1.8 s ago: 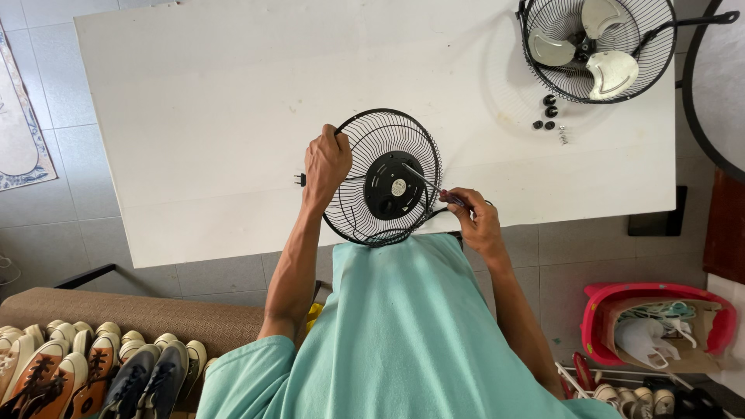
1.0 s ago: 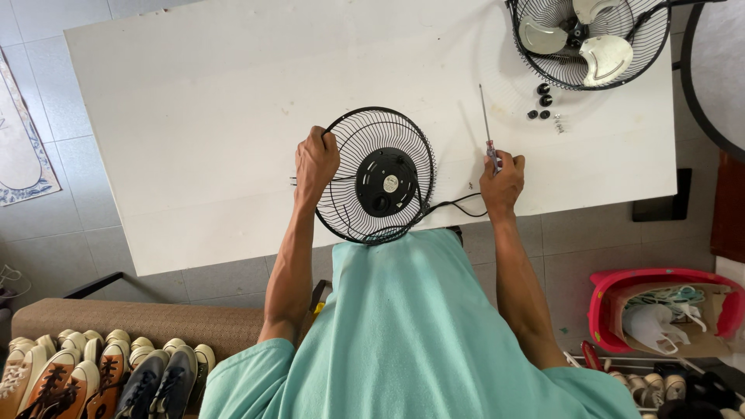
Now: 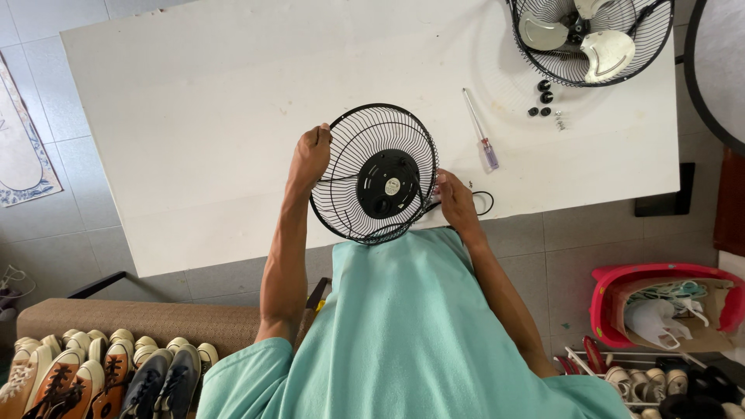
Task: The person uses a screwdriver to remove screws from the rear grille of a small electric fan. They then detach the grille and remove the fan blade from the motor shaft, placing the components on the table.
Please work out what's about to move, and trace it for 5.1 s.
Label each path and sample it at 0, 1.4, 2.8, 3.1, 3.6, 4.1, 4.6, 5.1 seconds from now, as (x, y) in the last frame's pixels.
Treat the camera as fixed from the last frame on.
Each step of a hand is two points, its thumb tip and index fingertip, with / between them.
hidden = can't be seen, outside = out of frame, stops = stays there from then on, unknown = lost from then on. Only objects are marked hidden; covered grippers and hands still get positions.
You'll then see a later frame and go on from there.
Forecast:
black wire fan grille with motor and cord: (374, 175) (383, 145) (378, 154) (374, 158) (380, 160) stops
left hand: (324, 123)/(328, 148) (306, 162)/(319, 176) (299, 161)/(324, 159) (309, 121)/(317, 127) (317, 123)/(328, 152) (312, 144)/(324, 169) stops
right hand: (441, 174)/(436, 170) (449, 146)/(450, 123) (422, 117)/(427, 113) (416, 123)/(422, 110) (412, 112)/(418, 96) (397, 110)/(399, 95) (401, 111)/(403, 93) (499, 124)/(501, 113)

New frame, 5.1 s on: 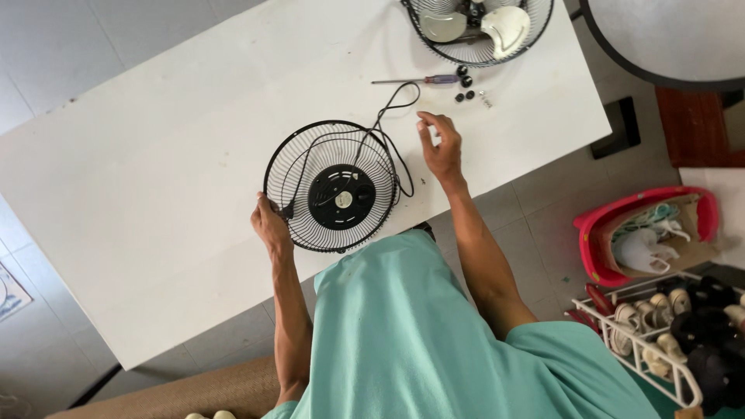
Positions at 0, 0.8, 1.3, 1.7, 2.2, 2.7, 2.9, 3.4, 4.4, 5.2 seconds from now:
black wire fan grille with motor and cord: (331, 186) (327, 191) (325, 191) (324, 190) (326, 190) (327, 190) (327, 191) (326, 192) (318, 200) (318, 201)
right hand: (417, 120)/(416, 110) (482, 100)/(481, 88) (479, 99)/(482, 93) (482, 100)/(488, 95) (495, 94)/(497, 93) (493, 114)/(497, 106) (489, 116)/(499, 101) (487, 118)/(497, 99) (486, 124)/(493, 121) (482, 138)/(505, 124)

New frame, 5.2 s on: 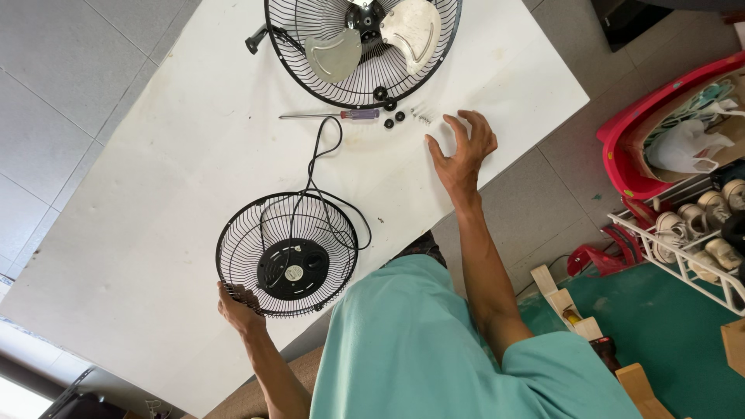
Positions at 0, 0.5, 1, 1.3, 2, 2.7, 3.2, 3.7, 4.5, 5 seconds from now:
black wire fan grille with motor and cord: (286, 254) (286, 254) (287, 254) (288, 253) (286, 248) (293, 247) (295, 241) (297, 236) (294, 230) (292, 228)
small silver screw: hidden hidden hidden hidden hidden (406, 132) (410, 123) (397, 121) (289, 215) (272, 242)
left hand: (217, 284)/(237, 291) (216, 283)/(236, 291) (218, 284)/(237, 291) (217, 283)/(238, 287) (218, 278)/(237, 288) (226, 275)/(245, 284) (228, 270)/(249, 279) (234, 266)/(257, 276) (232, 260)/(259, 271) (232, 256)/(259, 269)
right hand: (426, 140)/(445, 118) (423, 137)/(438, 123) (420, 125)/(423, 124) (406, 136)/(411, 134) (407, 147)/(415, 135) (401, 138)/(407, 128) (406, 125)/(410, 121) (393, 120)/(396, 119) (294, 219)/(293, 210) (280, 243)/(276, 238)

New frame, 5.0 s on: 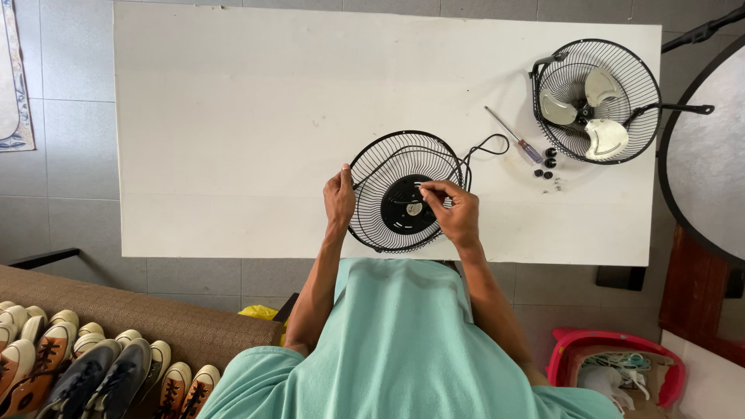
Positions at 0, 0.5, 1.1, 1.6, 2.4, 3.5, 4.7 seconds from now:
screwdriver with purple handle: (514, 136) (514, 136) (514, 136) (514, 136) (514, 136) (521, 138) (469, 227)
right hand: (423, 190)/(423, 185) (413, 186)/(413, 179) (412, 188)/(414, 181) (413, 188)/(417, 184) (414, 191)/(415, 184) (525, 150)/(533, 150) (480, 244)/(487, 235)

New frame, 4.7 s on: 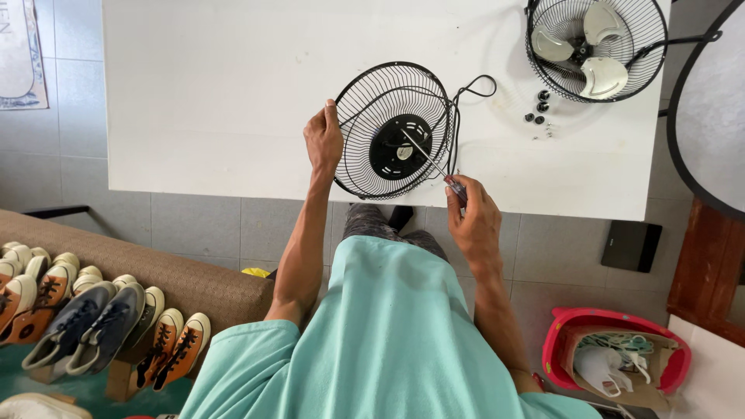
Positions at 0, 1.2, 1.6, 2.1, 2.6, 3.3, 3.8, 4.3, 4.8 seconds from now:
screwdriver with purple handle: (438, 169) (424, 165) (420, 160) (425, 152) (440, 150) (441, 149) (442, 145) (440, 148) (441, 154)
left hand: (328, 100)/(329, 134) (340, 90)/(338, 126) (339, 90)/(338, 125) (340, 91)/(342, 127) stops
right hand: (447, 187)/(456, 178) (437, 189)/(445, 182) (435, 184)/(444, 171) (442, 167)/(449, 165) (457, 167)/(480, 168) (462, 166)/(474, 173) (455, 166)/(490, 155) (459, 166)/(476, 166) (476, 157)/(480, 191)

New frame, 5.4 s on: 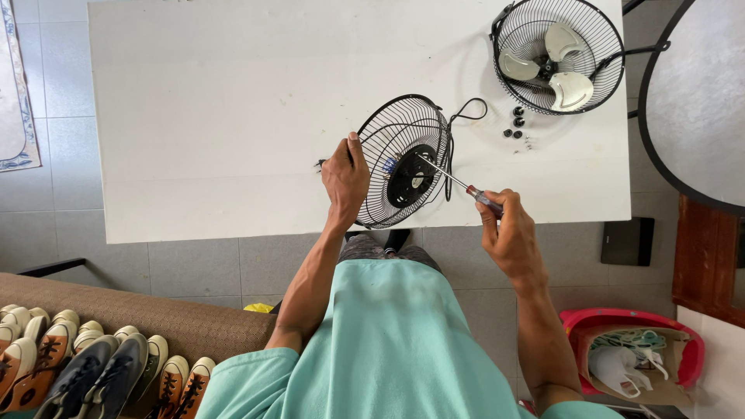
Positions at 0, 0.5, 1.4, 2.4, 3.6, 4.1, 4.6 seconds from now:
right hand: (476, 205)/(489, 198) (485, 190)/(499, 201) (482, 209)/(497, 200) (502, 184)/(507, 204) (495, 189)/(512, 221) (490, 206)/(515, 190) (492, 200)/(501, 193)

